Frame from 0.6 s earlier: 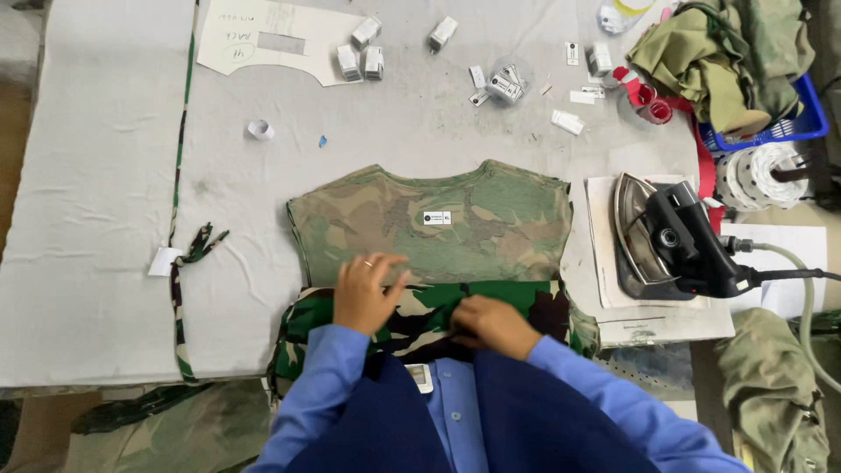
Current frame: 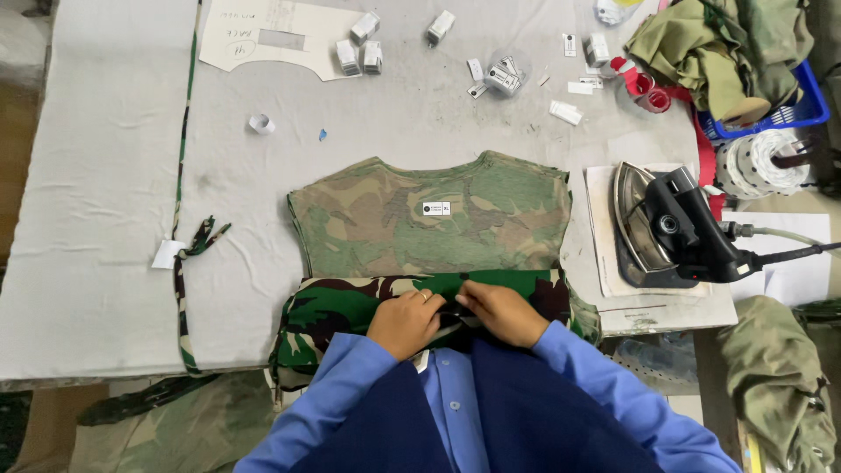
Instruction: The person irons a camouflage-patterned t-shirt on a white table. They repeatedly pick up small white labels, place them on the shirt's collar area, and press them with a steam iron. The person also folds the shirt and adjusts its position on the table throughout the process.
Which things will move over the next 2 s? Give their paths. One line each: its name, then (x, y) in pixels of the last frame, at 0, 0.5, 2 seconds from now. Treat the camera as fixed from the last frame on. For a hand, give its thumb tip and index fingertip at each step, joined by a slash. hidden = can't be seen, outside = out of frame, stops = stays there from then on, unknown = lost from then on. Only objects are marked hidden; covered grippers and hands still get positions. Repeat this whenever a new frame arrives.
camouflage t-shirt fabric panel: (423, 309) (434, 265) (431, 214)
left hand: (441, 316)/(438, 305) (342, 267)/(343, 260) (376, 205)/(359, 172)
right hand: (460, 302)/(464, 303) (553, 262)/(535, 244) (484, 193)/(497, 156)

